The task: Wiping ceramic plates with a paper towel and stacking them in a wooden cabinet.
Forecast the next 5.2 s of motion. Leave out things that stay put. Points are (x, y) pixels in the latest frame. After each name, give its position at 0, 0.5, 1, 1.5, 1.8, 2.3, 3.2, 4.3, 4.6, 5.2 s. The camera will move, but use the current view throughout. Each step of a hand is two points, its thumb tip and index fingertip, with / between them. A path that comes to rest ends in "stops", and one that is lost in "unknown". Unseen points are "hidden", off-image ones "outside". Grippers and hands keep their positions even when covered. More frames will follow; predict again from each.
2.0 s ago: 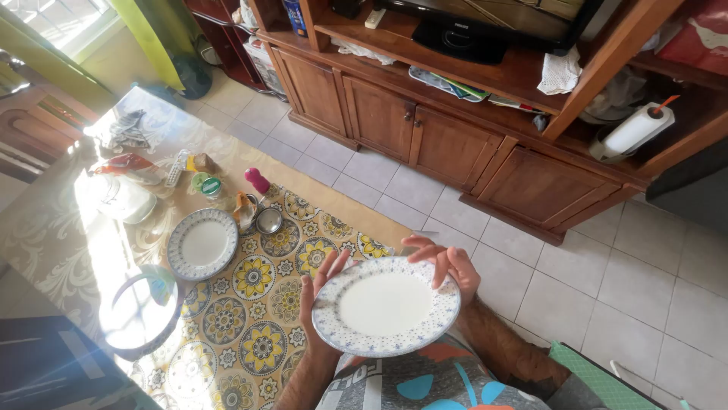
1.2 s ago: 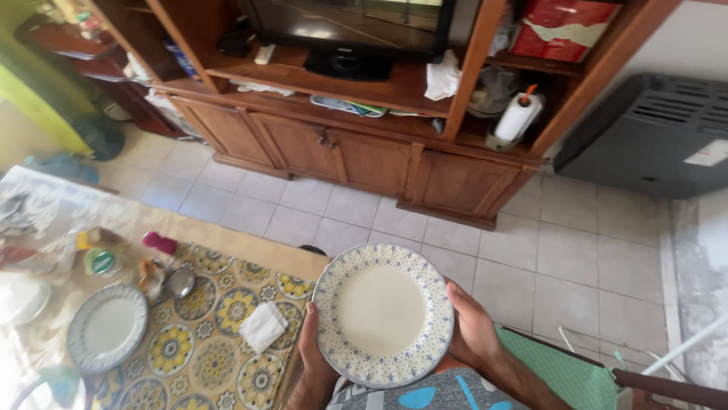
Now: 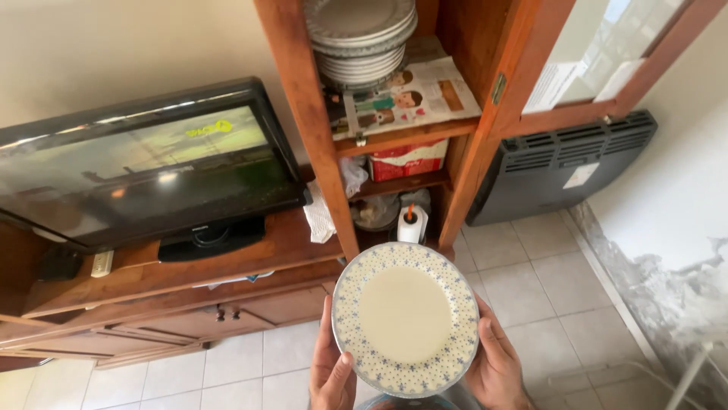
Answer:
white plate with blue patterned rim: (405, 318) (418, 193) (394, 93) (369, 41) (366, 45) (359, 36) (350, 25) (367, 27) (367, 27) hidden
left hand: (352, 349)/(332, 303) (411, 225)/(355, 187) (404, 115)/(330, 79) (358, 53)/(313, 37) (349, 59)/(312, 42) (340, 56)/(306, 42) (342, 50)/(308, 36) unknown
right hand: (487, 318)/(464, 293) (512, 167)/(482, 148) (496, 56)/(467, 37) (453, 12)/(440, 2) (443, 17)/(435, 6) (433, 14)/(426, 5) (413, 18)/(419, 7) unknown

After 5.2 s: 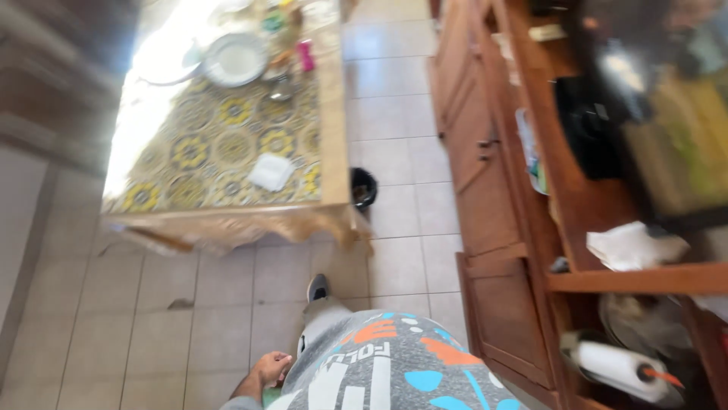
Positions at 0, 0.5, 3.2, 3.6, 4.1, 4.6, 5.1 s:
white plate with tulip design: (166, 57) (166, 57) (152, 35) (147, 63) (196, 121) (218, 140) (211, 138)
white plate with tulip design: hidden hidden hidden hidden hidden (189, 138) (168, 129)
left hand: (293, 353)/(291, 357) (211, 341)/(206, 347) (164, 85)/(171, 87) (153, 110)/(158, 111) (187, 156)/(194, 150) (155, 148)/(160, 147) (148, 152)/(145, 161)
right hand: (456, 385)/(457, 381) (392, 295)/(393, 295) unknown

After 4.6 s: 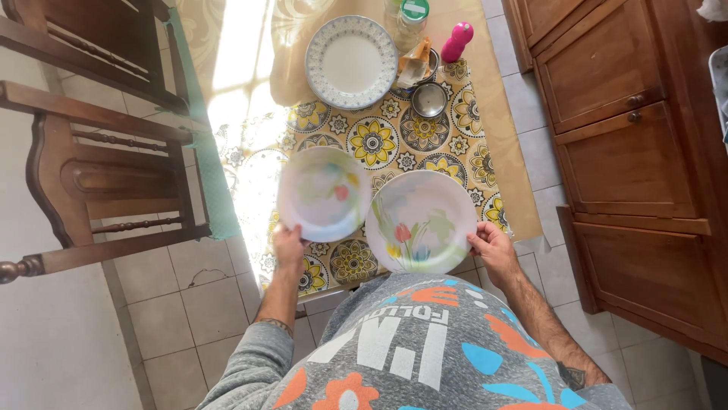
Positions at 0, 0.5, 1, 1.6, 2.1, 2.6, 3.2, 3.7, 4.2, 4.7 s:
white plate with tulip design: (421, 223) (409, 223) (371, 222) (376, 224) (527, 265) (602, 322) (613, 309) (598, 284) (584, 314) (574, 291)
white plate with tulip design: (324, 194) (299, 191) (313, 189) stops
folded white paper towel: hidden hidden (443, 216) (446, 217) (529, 306) (595, 279) (585, 277) (576, 319) (649, 294) (525, 286)
left hand: (302, 224)/(303, 218) (299, 233)/(297, 242) (324, 226)/(342, 222) (330, 225)/(345, 223) (474, 240)/(493, 239) (552, 267)/(569, 266) (556, 258)/(565, 252) (546, 236)/(567, 230) (554, 254)/(574, 254) (529, 228)/(550, 238)
right hand: (469, 233)/(467, 232) (457, 236)/(456, 234) (444, 231)/(447, 222) (457, 225)/(464, 216) (557, 341)/(554, 318) (577, 331)/(631, 296) (553, 340)/(597, 295) (563, 370)/(578, 333) (603, 327)/(684, 302) (515, 348)/(542, 295)

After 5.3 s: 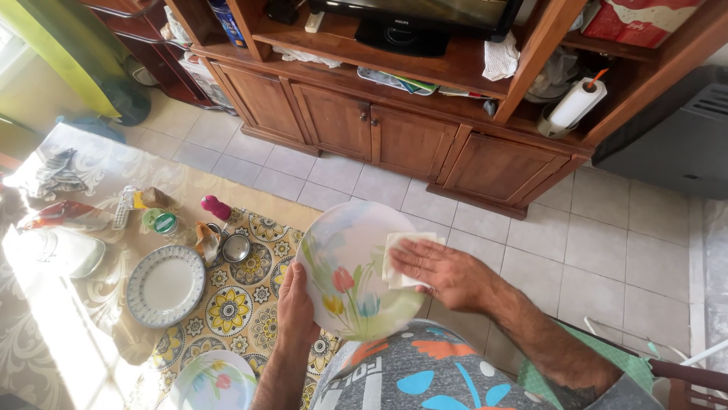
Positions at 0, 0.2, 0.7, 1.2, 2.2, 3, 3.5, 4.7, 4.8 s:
white plate with tulip design: (364, 271) (374, 274) (382, 272) (354, 258) (378, 274) (342, 267) (372, 277) (369, 275) (375, 273)
folded white paper towel: (409, 257) (403, 230) (336, 258) (365, 298) (331, 277) (388, 253) (346, 216) (380, 219) (357, 232)
left hand: (297, 266)/(314, 254) (308, 262)/(326, 250) (298, 264)/(329, 252) (290, 264)/(302, 248) (285, 276)/(322, 256) (274, 267)/(287, 255) (301, 258)/(319, 244) (303, 257)/(319, 248) (306, 256)/(323, 245)
right hand: (411, 294)/(391, 258) (400, 265)/(382, 231) (342, 294)/(319, 261) (383, 330)/(350, 312) (342, 340)/(316, 281) (389, 303)/(372, 264) (341, 277)/(324, 227) (370, 272)/(356, 230) (350, 286)/(336, 244)

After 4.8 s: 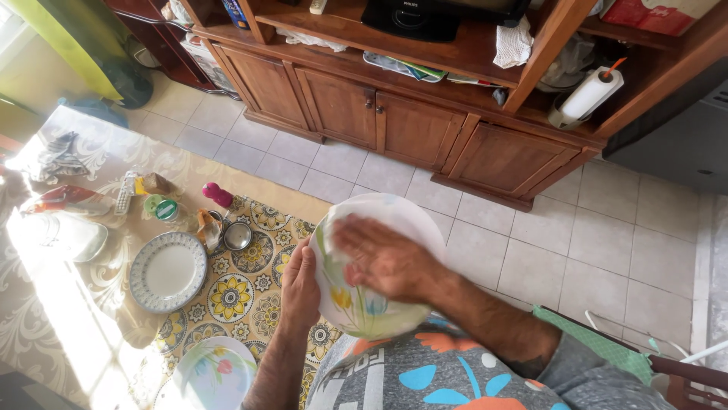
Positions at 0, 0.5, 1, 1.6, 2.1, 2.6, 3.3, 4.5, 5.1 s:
white plate with tulip design: (377, 265) (346, 241) (343, 280) (355, 278) (371, 244) (339, 224) (390, 260) (371, 236) (377, 261)
folded white paper towel: (358, 224) (356, 281) (382, 264) (383, 286) (451, 232) (409, 283) (353, 237) (352, 280) (369, 203)
left hand: (307, 247)/(324, 236) (278, 244)/(293, 235) (280, 243)/(302, 233) (286, 241)/(314, 236) (312, 275)/(328, 260) (287, 258)/(297, 239) (348, 277)/(358, 267) (293, 260)/(330, 247) (308, 274)/(333, 258)
right hand: (351, 279)/(337, 236) (372, 329)/(342, 304) (397, 291)/(374, 283) (395, 312)/(377, 304) (434, 229)/(419, 221) (426, 269)/(414, 265) (373, 254)/(355, 239) (370, 312)/(346, 293) (375, 239)/(359, 205)

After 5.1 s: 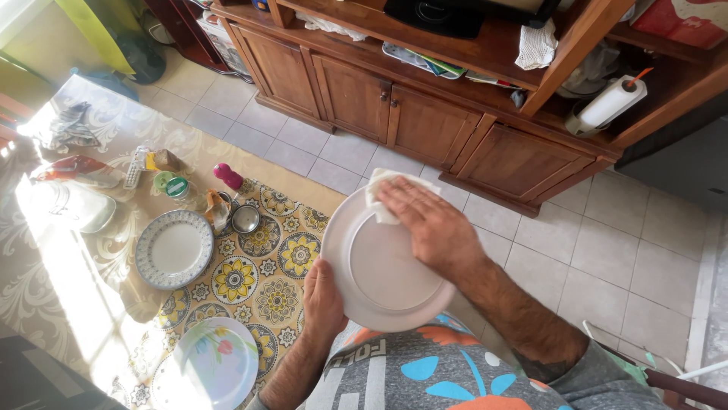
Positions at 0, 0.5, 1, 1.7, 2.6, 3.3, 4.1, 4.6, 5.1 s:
white plate with tulip design: (389, 253) (355, 230) (380, 235) (385, 257) (375, 233) (387, 259) (357, 233) (368, 228) (377, 231)
folded white paper towel: (389, 194) (428, 238) (364, 269) (411, 193) (373, 276) (396, 197) (417, 268) (386, 301) (438, 260)
left hand: (320, 261)/(345, 247) (281, 248)/(306, 226) (304, 243)/(335, 232) (319, 259)/(340, 247) (306, 251)/(327, 234) (324, 265)/(343, 249) (297, 255)/(313, 237) (305, 254)/(323, 238) (307, 251)/(329, 235)
right hand: (392, 230)/(380, 195) (441, 258)/(415, 237) (377, 299)/(354, 280) (412, 225)/(394, 194) (386, 309)/(365, 287) (404, 226)/(380, 199) (419, 293)/(406, 268) (420, 315)/(397, 305) (476, 270)/(453, 249)

